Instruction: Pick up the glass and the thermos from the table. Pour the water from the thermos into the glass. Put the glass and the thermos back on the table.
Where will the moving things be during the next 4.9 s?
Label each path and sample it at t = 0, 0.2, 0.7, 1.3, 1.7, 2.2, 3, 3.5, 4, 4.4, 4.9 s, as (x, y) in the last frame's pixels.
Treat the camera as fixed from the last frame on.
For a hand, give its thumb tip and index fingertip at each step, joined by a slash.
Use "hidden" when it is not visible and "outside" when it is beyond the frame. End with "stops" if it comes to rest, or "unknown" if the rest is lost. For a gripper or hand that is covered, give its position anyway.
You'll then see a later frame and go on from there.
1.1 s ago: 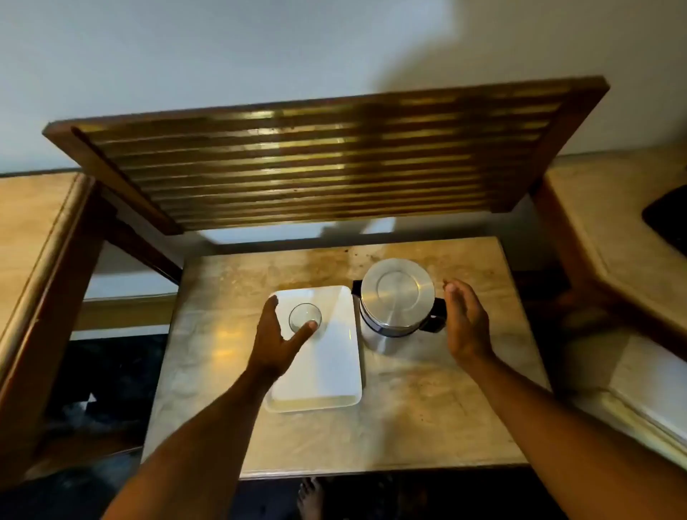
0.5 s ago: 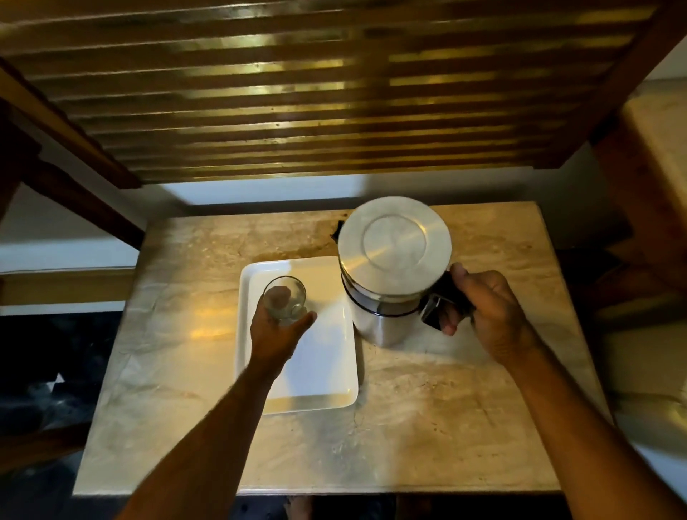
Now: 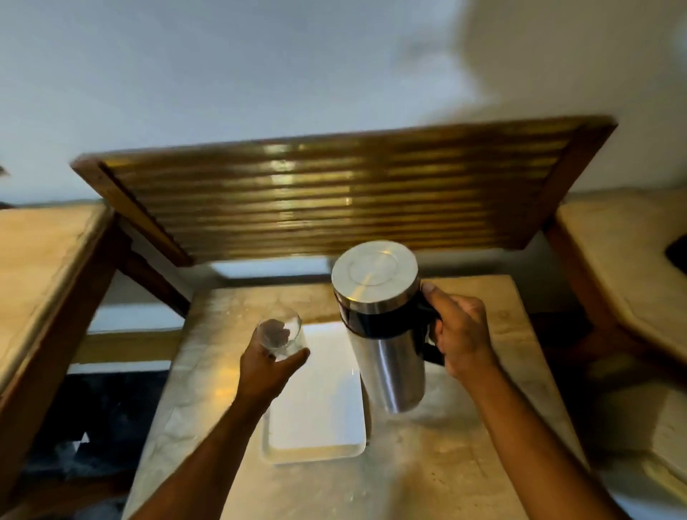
clear drinking glass: (282, 337) (256, 281) hidden hidden hidden hidden hidden hidden (227, 184) (302, 338) (319, 379)
steel thermos with blue handle: (383, 327) (376, 258) hidden hidden hidden hidden hidden hidden (411, 151) (404, 311) (396, 336)
left hand: (306, 358)/(284, 332) (288, 304)/(264, 275) unknown
right hand: (424, 286)/(425, 322) (441, 180)/(447, 228) unknown

